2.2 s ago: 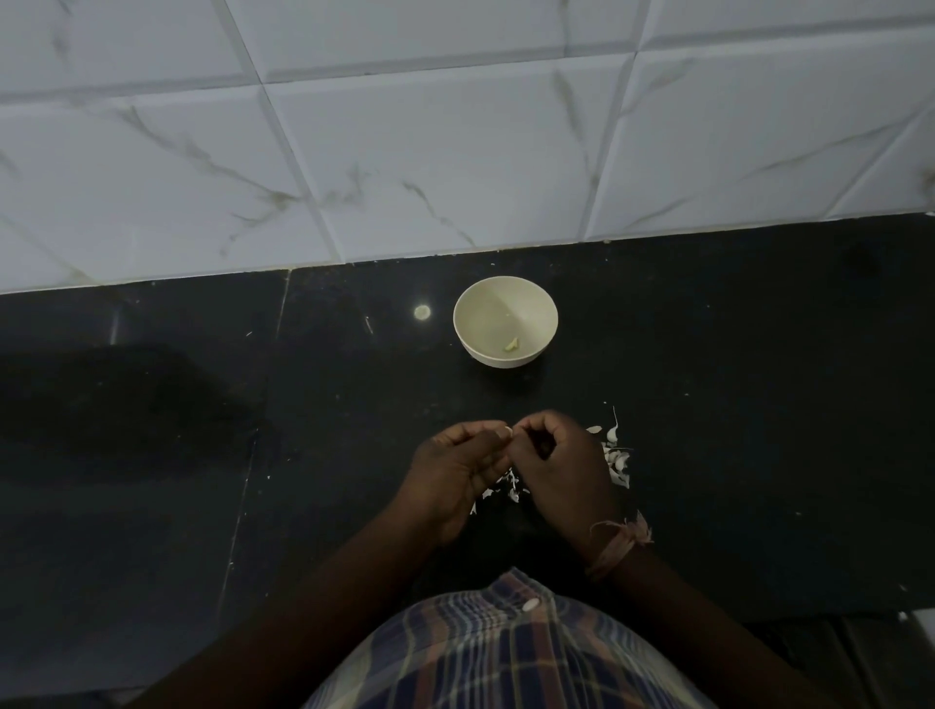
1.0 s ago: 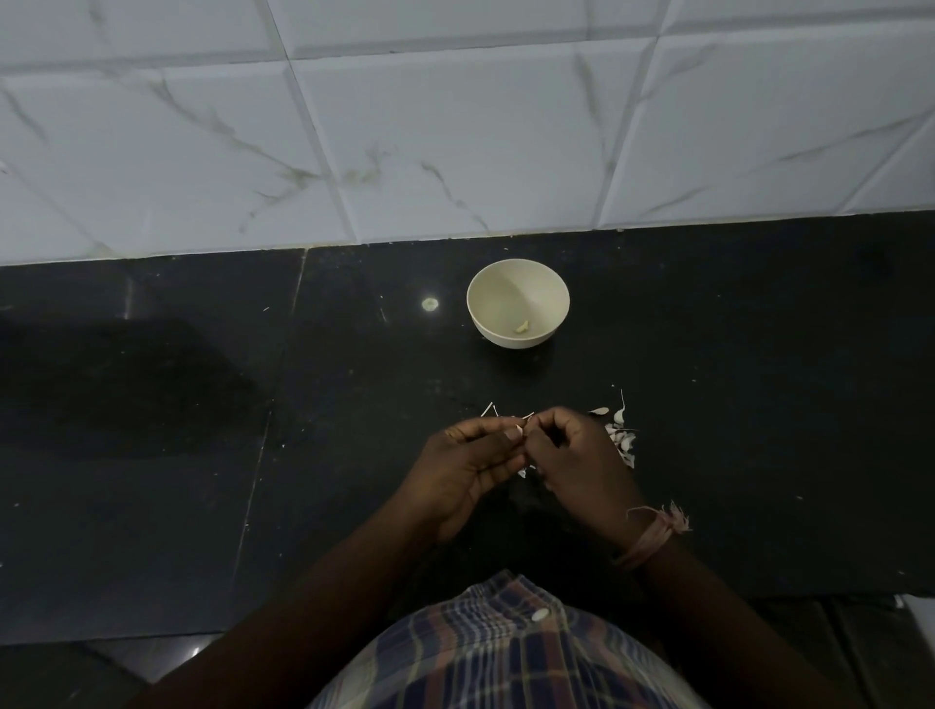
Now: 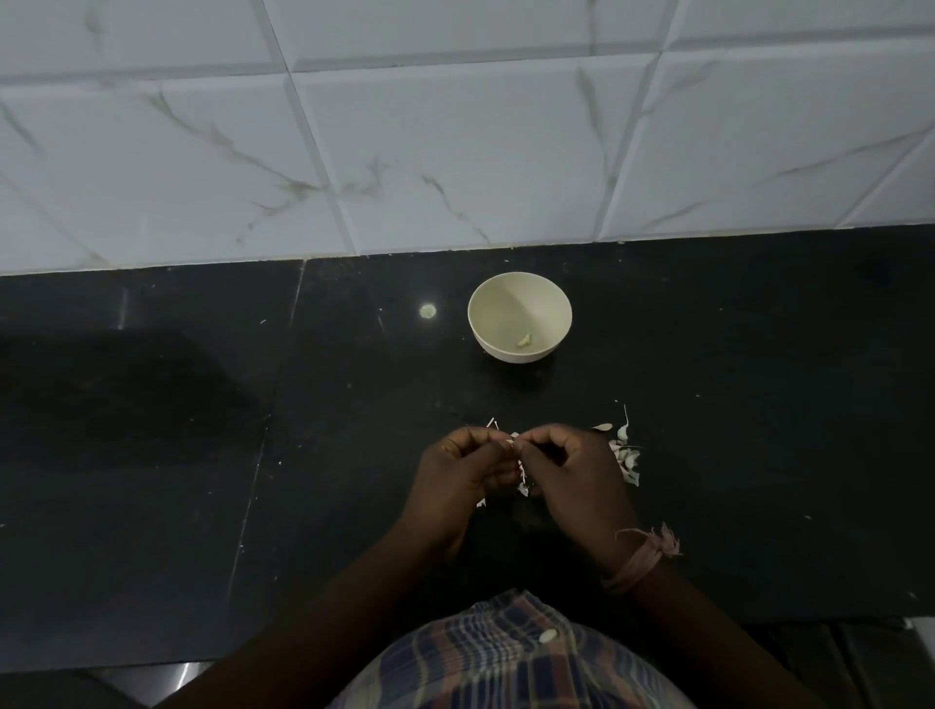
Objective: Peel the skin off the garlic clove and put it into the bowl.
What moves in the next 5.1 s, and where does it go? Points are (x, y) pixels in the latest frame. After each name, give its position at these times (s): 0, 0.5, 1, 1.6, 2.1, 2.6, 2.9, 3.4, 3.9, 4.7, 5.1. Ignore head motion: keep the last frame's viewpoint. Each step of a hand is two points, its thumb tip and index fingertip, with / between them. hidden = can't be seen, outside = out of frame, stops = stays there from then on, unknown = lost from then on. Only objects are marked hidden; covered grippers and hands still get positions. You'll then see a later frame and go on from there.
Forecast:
small garlic clove: (514, 436) (521, 443) (527, 442) (530, 436) (523, 441) (506, 438) (506, 441) (511, 435) (509, 426) (512, 412) (511, 406)
left hand: (508, 446)/(514, 445) (513, 452)/(522, 450) (518, 446)/(532, 446) (526, 444)/(533, 445) (517, 446)/(533, 436) (497, 444)/(503, 437) (498, 445)/(504, 438) (504, 438)/(516, 432) (503, 432)/(511, 422) (505, 420)/(507, 412) (505, 417)/(509, 404)
right hand: (519, 442)/(512, 444) (523, 451)/(521, 456) (524, 451)/(529, 453) (527, 452)/(531, 451) (549, 431)/(543, 439) (535, 452)/(522, 449) (523, 443)/(516, 450) (541, 439)/(546, 471) (529, 426)/(519, 424) (517, 415)/(516, 413) (520, 412)/(516, 407)

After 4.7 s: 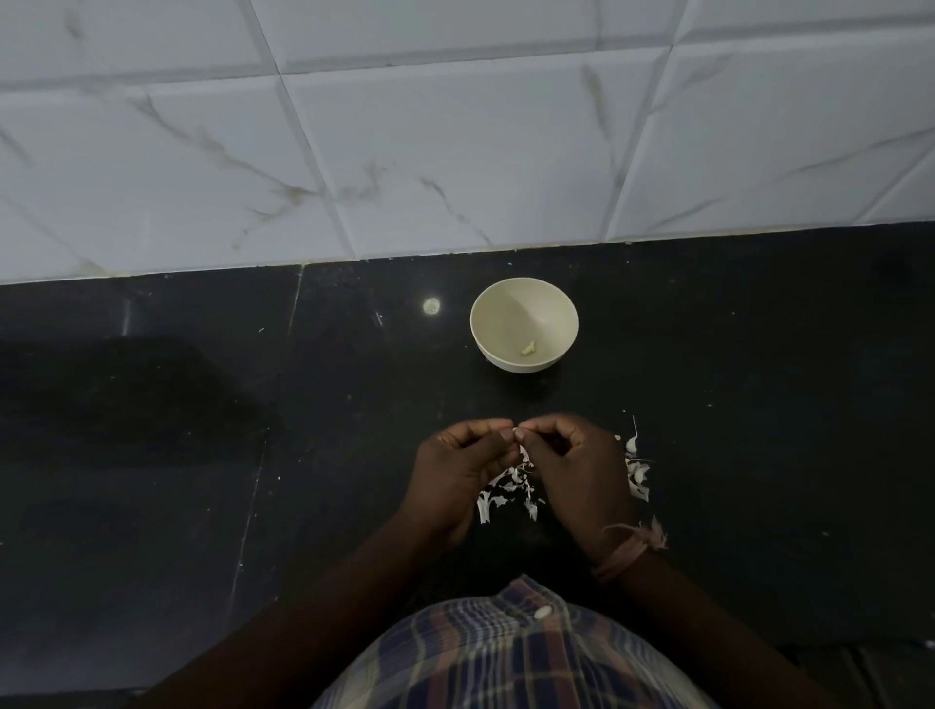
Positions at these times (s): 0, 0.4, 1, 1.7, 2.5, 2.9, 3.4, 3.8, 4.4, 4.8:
small garlic clove: (516, 430) (515, 424) (507, 420) (501, 425) (502, 428) hidden hidden hidden (512, 351) (512, 351)
left hand: (509, 438)/(511, 430) (509, 435)/(513, 421) (499, 431)/(504, 416) (491, 428)/(503, 426) (497, 427)/(510, 438) (504, 423)/(513, 418) (504, 335)/(509, 338) (490, 340)/(504, 326) (506, 429)/(530, 429) (505, 443)/(529, 441)
right hand: (521, 432)/(520, 431) (525, 430)/(521, 425) (521, 426)/(517, 420) (523, 444)/(518, 440) (511, 437)/(504, 425) (520, 416)/(514, 422) (531, 340)/(532, 352) (545, 343)/(523, 328) (594, 421)/(586, 421) (579, 448)/(574, 448)

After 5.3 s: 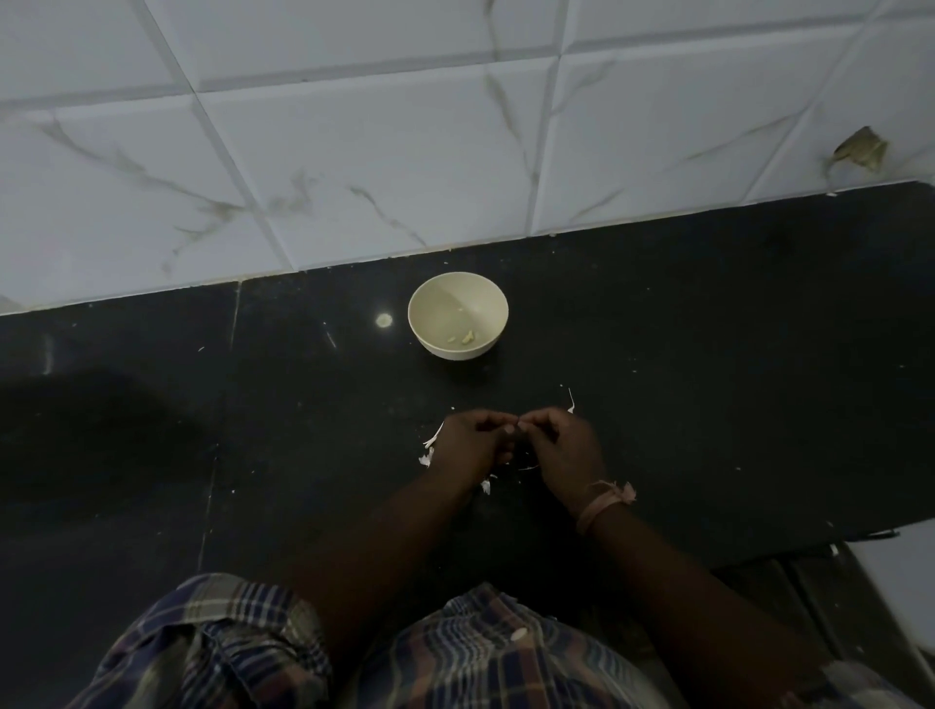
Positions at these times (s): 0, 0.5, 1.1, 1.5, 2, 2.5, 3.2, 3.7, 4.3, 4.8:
small garlic clove: (517, 425) (500, 424) (479, 418) (477, 418) (479, 420) (476, 431) (478, 429) (479, 422) (467, 407) (469, 415)
left hand: (509, 431)/(515, 426) (501, 432)/(503, 428) (473, 423)/(478, 419) (469, 424)/(480, 420) (471, 427)/(481, 428) (472, 439)/(475, 437) (472, 436)/(483, 433) (471, 426)/(477, 415) (458, 418)/(468, 408) (460, 424)/(466, 412)
right hand: (525, 426)/(519, 424) (507, 428)/(510, 419) (501, 426)/(484, 418) (486, 425)/(481, 417) (485, 423)/(479, 418) (481, 437)/(479, 435) (481, 430)/(479, 438) (486, 419)/(478, 428) (492, 407)/(485, 413) (475, 420)/(471, 418)

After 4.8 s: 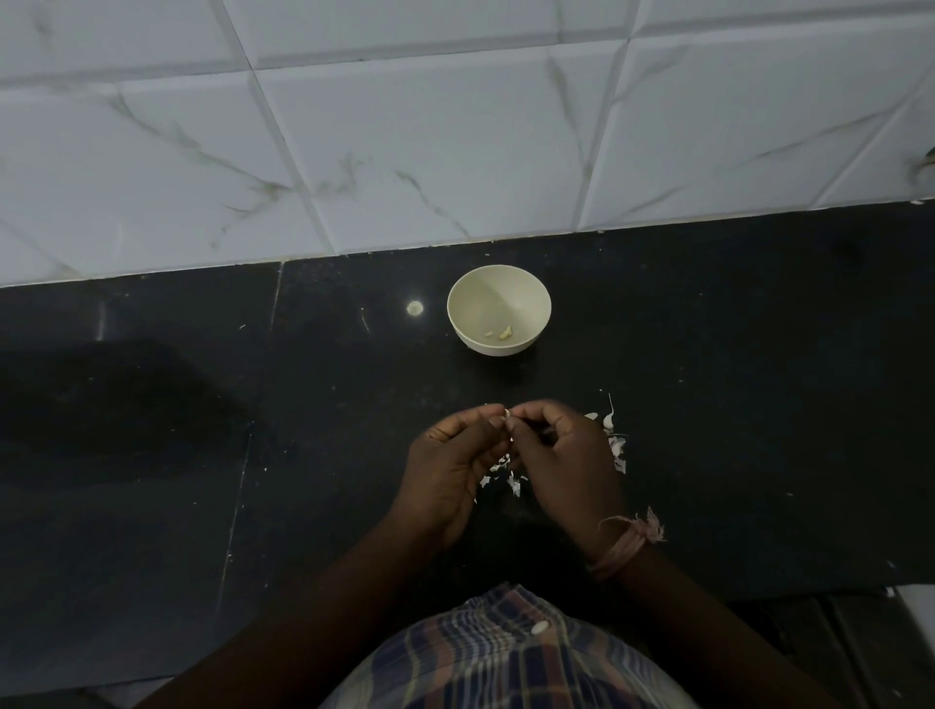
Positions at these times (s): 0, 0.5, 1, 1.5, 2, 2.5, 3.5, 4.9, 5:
small garlic clove: (507, 415) (513, 422) (508, 419) (509, 415) (506, 412) (505, 402) (503, 431) (510, 440) (511, 438)
left hand: (498, 424)/(504, 412) (507, 428)/(510, 419) (503, 420)/(513, 418) (504, 412)/(512, 414) (503, 413)/(509, 407) (500, 412)/(505, 398) (501, 440)/(506, 428) (501, 445)/(515, 432) (501, 446)/(516, 437)
right hand: (513, 421)/(509, 418) (513, 421)/(516, 419) (507, 421)/(507, 423) (517, 416)/(509, 424) (527, 411)/(521, 407) (515, 406)/(508, 405) (508, 437)/(510, 437) (516, 443)/(517, 446) (512, 447)/(514, 446)

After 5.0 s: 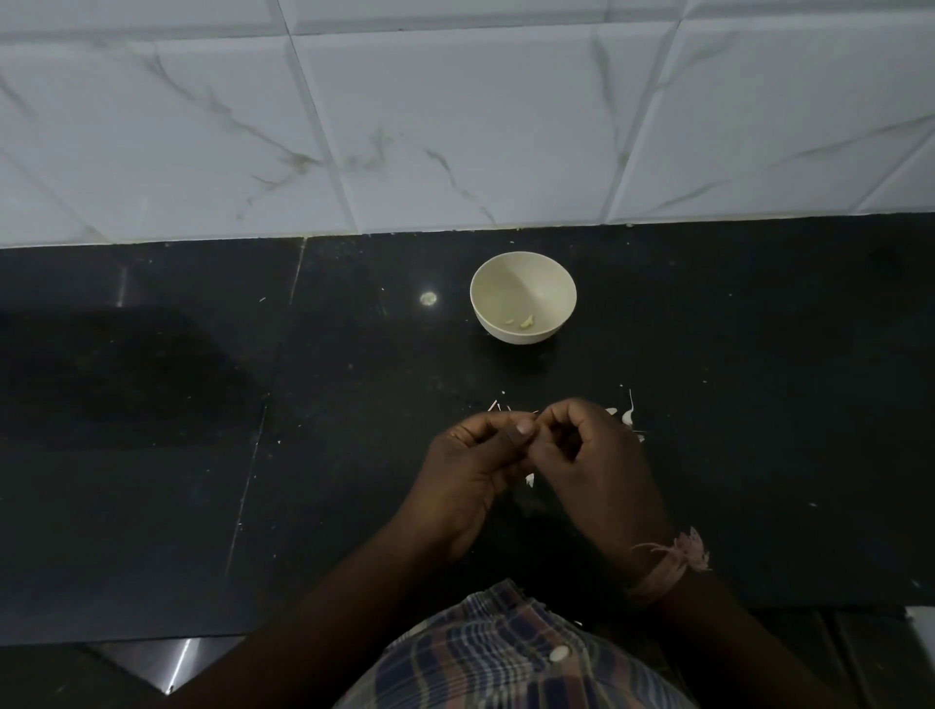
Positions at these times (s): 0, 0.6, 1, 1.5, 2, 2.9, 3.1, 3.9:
small garlic clove: (533, 424) (525, 424) (530, 419) (522, 419) (511, 413) (518, 400) (516, 391) (529, 305)
left hand: (523, 431)/(538, 424) (518, 428)/(533, 419) (526, 426)/(535, 416) (517, 426)/(524, 407) (504, 415)/(510, 403) (513, 410)/(516, 397) (513, 398)/(515, 392) (483, 342)/(498, 318)
right hand: (533, 433)/(535, 433) (526, 426)/(530, 428) (527, 417)/(531, 424) (547, 410)/(537, 420) (545, 415)/(539, 415) (528, 404)/(520, 389) (527, 397)/(522, 390) (541, 305)/(531, 304)

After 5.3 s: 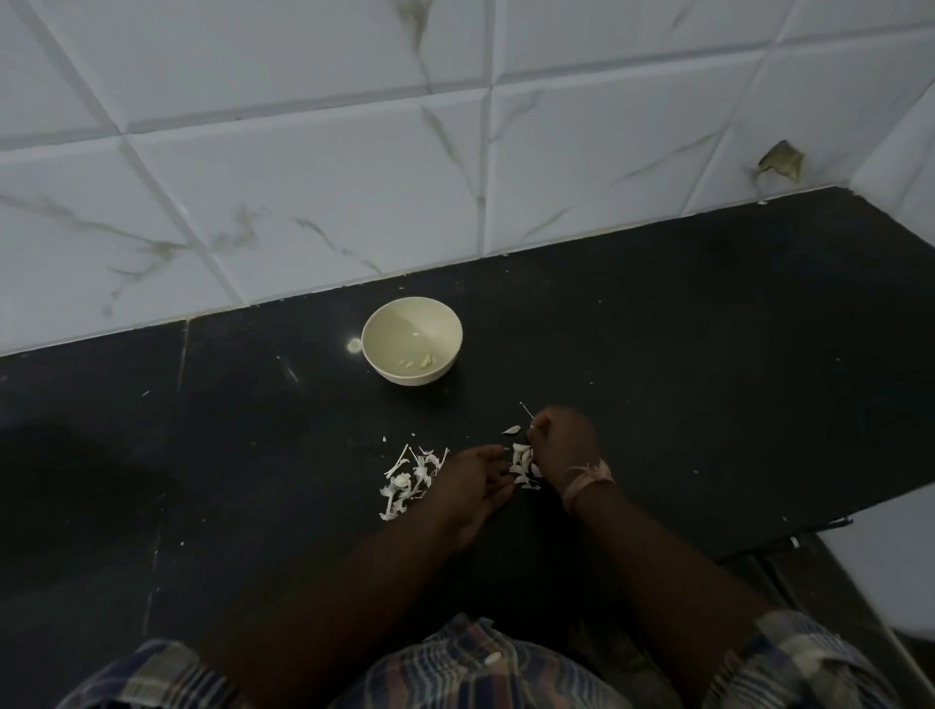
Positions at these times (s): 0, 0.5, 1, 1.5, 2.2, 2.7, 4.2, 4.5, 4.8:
garlic clove with long stem: (535, 422) (473, 449) (438, 460) (432, 465) (429, 450) (432, 438) (430, 416) stops
left hand: (493, 482)/(508, 455) (467, 447)/(471, 440) (441, 470)/(442, 460) (434, 462)/(441, 466) (431, 459)/(443, 455) (436, 441)/(447, 445) (439, 429)/(439, 424) stops
right hand: (535, 427)/(532, 433) (480, 454)/(475, 443) (450, 466)/(445, 450) (443, 466)/(439, 456) (435, 459)/(433, 447) (444, 446)/(438, 437) (443, 427)/(438, 436) stops

